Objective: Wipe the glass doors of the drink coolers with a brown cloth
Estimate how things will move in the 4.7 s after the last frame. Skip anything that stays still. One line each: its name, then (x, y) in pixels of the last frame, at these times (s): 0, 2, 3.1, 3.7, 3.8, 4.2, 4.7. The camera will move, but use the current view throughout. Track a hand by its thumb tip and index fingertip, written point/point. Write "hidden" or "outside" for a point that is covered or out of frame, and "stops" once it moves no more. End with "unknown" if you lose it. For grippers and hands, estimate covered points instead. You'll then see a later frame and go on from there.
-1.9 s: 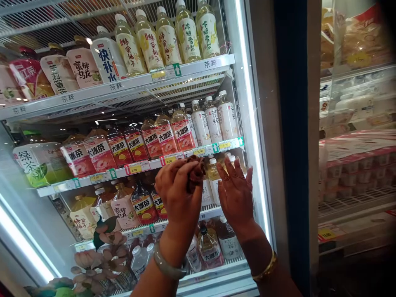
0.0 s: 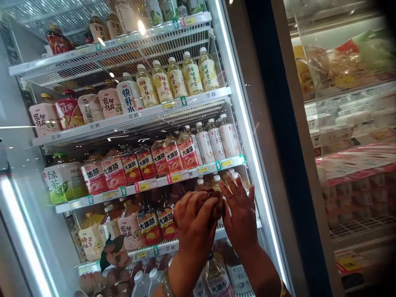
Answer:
brown cloth: (213, 204) (163, 222) (133, 201) (119, 188) (108, 185) (113, 194) (105, 201)
left hand: (210, 203)/(213, 194) (147, 224)/(156, 197) (117, 205)/(101, 185) (110, 201)/(95, 181) (106, 201)/(93, 181) (100, 203)/(90, 182) (91, 205)/(83, 183)
right hand: (227, 199)/(220, 182) (170, 232)/(156, 214) (141, 200)/(128, 189) (128, 187)/(113, 174) (116, 186)/(100, 173) (118, 193)/(105, 185) (105, 200)/(95, 194)

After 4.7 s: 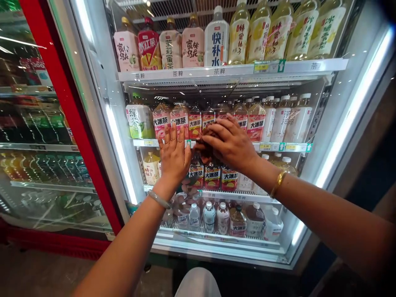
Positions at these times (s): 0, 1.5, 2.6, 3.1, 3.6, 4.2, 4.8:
brown cloth: (208, 146) (183, 149) (184, 149) (212, 132) (237, 126) (264, 112) (298, 125)
left hand: (188, 146)/(183, 127) (169, 143)/(166, 124) (174, 152)/(171, 130) (202, 140)/(202, 114) (224, 135)/(229, 107) (241, 137)/(246, 110) (262, 144)/(269, 116)
right hand: (208, 146)/(200, 139) (188, 153)/(178, 145) (187, 152)/(179, 146) (216, 137)/(208, 131) (240, 129)/(233, 125) (267, 122)/(259, 116) (299, 133)/(291, 124)

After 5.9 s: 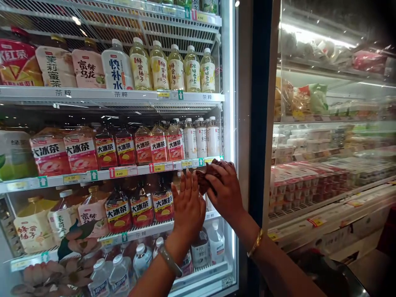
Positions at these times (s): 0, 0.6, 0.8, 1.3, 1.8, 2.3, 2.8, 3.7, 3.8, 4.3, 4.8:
brown cloth: (207, 177) (215, 196) (200, 204) (177, 211) (160, 214) (149, 216) (149, 215) (161, 204) (151, 210) (150, 212) (156, 210)
left hand: (198, 195)/(195, 174) (193, 215)/(190, 197) (191, 217)/(187, 198) (164, 217)/(156, 197) (147, 222)/(142, 201) (133, 226)/(128, 204) (136, 221)/(129, 201) (141, 220)/(133, 202) (140, 220)/(133, 202) (141, 222)/(134, 205) (145, 221)/(136, 203)
right hand: (213, 184)/(208, 176) (217, 202)/(214, 194) (204, 211)/(201, 204) (177, 221)/(172, 218) (161, 226)/(154, 224) (143, 233)/(135, 230) (151, 228)/(144, 226) (161, 215)/(156, 211) (152, 222)/(146, 219) (150, 225)/(145, 226) (149, 226)/(145, 219)

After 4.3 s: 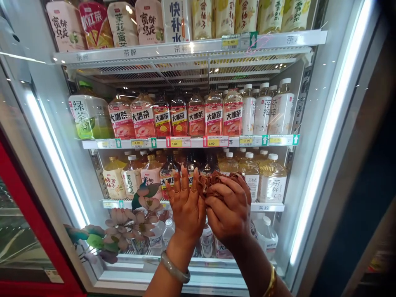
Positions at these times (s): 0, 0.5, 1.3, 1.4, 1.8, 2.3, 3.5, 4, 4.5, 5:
brown cloth: (213, 182) (220, 182) (235, 181) (223, 181) (234, 181) (243, 183) (246, 176) (234, 180) (209, 184) (193, 188)
left hand: (199, 192)/(196, 172) (204, 192)/(197, 170) (204, 192)/(199, 169) (205, 192)/(199, 169) (203, 192)/(199, 170) (204, 194)/(200, 171) (205, 195)/(201, 174) (193, 195)/(191, 173) (180, 197)/(178, 177) (168, 194)/(164, 174)
right hand: (215, 197)/(209, 197) (212, 197)/(208, 189) (238, 188)/(232, 178) (227, 191)/(220, 178) (237, 190)/(231, 184) (248, 190)/(241, 188) (250, 187)/(244, 178) (239, 187)/(232, 181) (216, 191)/(209, 188) (197, 197)/(191, 195)

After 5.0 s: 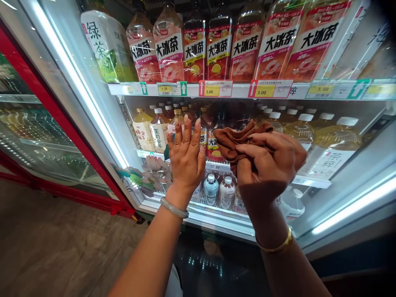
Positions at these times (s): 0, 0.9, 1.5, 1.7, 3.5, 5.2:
brown cloth: (236, 142) (231, 144) (228, 145) (231, 145) (271, 141) (391, 144)
left hand: (201, 148)/(199, 122) (199, 150)/(198, 125) (200, 150)/(198, 125) (205, 157)/(203, 136) (243, 158)/(249, 130) unknown
right hand: (241, 153)/(233, 150) (238, 153)/(232, 153) (236, 156)/(230, 156) (233, 160)/(227, 159) (278, 154)/(269, 151) outside/(355, 144)

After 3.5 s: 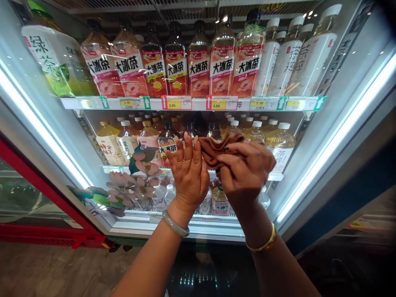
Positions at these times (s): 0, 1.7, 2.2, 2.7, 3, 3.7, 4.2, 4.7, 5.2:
brown cloth: (219, 150) (294, 146) (294, 144) (302, 144) (296, 156) (316, 167) (320, 170) (311, 168) (290, 164)
right hand: (225, 160)/(218, 159) (317, 150)/(278, 147) (304, 150)/(290, 152) (314, 156)/(306, 146) (281, 170)/(286, 152) (316, 173)/(312, 167) (325, 173)/(319, 168) (312, 172)/(306, 167) (294, 168)/(287, 163)

